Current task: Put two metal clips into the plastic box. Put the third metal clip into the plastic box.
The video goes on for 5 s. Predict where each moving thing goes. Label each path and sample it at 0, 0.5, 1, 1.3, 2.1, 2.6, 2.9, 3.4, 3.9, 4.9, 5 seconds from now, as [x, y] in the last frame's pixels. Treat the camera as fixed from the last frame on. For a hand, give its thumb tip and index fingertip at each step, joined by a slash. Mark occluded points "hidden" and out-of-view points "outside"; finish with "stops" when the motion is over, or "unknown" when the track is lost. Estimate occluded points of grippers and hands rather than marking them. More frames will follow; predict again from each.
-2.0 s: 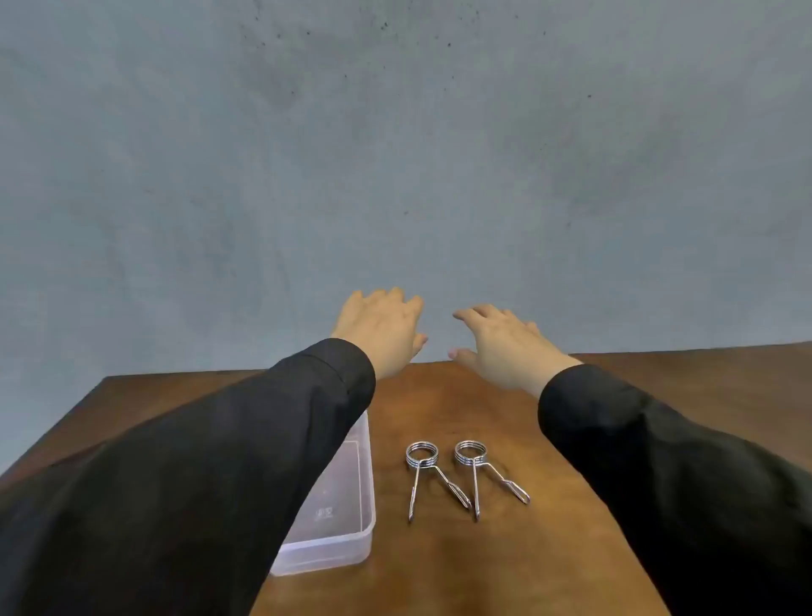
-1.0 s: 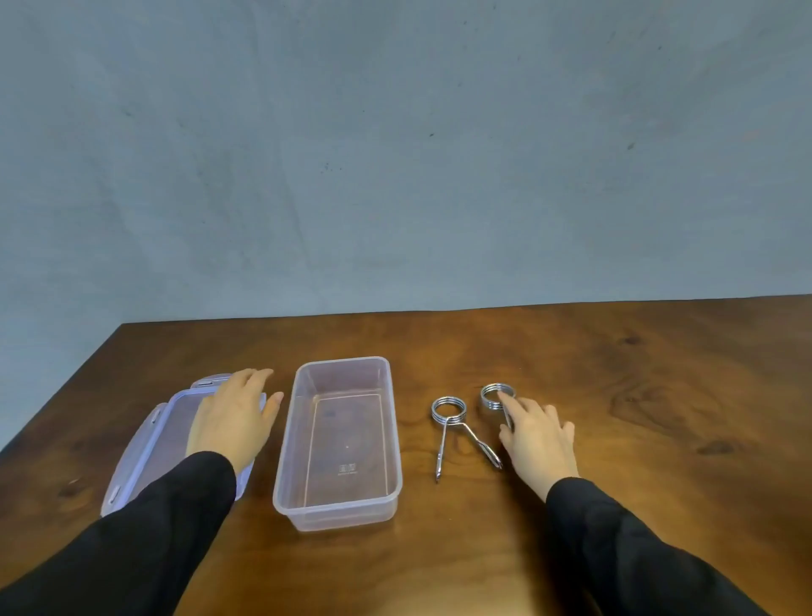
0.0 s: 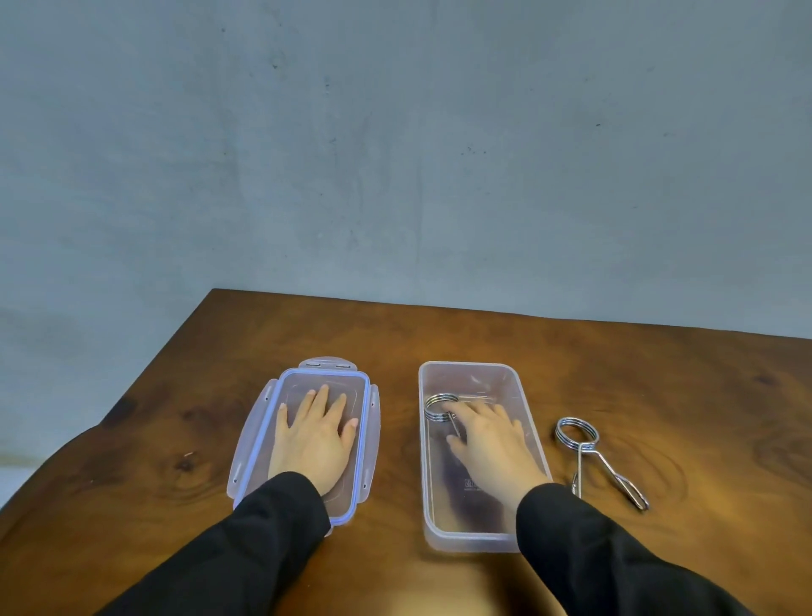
metal spring clip: [586, 450] [586, 450] [586, 450] [582, 443] [464, 391] [447, 404] stops
right hand: [450, 429]/[442, 398] [449, 439]/[443, 398] [574, 442]/[599, 403] [566, 469]/[581, 427] [467, 411]/[450, 372] [455, 427]/[439, 393] [454, 427]/[440, 392] [451, 426]/[437, 393] [441, 419]/[447, 372] [441, 408]/[447, 391] [442, 409]/[446, 393]

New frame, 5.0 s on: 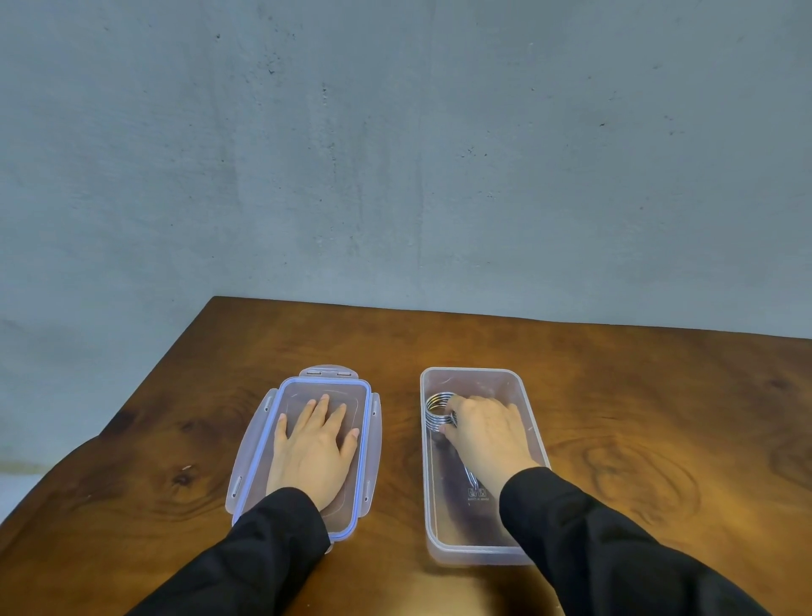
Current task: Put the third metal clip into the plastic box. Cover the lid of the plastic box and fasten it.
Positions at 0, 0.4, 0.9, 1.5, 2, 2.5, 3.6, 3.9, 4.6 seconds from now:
clear plastic lid with blue rim: [307, 453] [307, 453] [307, 453] [308, 451] [345, 421] [510, 398] [494, 459] stops
left hand: [354, 428]/[341, 399] [353, 428]/[342, 400] [353, 426]/[341, 400] [401, 440]/[375, 428] [360, 377]/[351, 388] [423, 345]/[427, 376] [416, 424]/[418, 446] [439, 444]/[415, 401] [442, 439]/[420, 402]
right hand: [444, 418]/[449, 401] [446, 418]/[449, 405] [434, 415]/[444, 389] [540, 434]/[532, 421] [561, 428]/[555, 416] [574, 384]/[554, 427] [547, 430]/[551, 449] [536, 451]/[537, 415] [547, 442]/[552, 415]

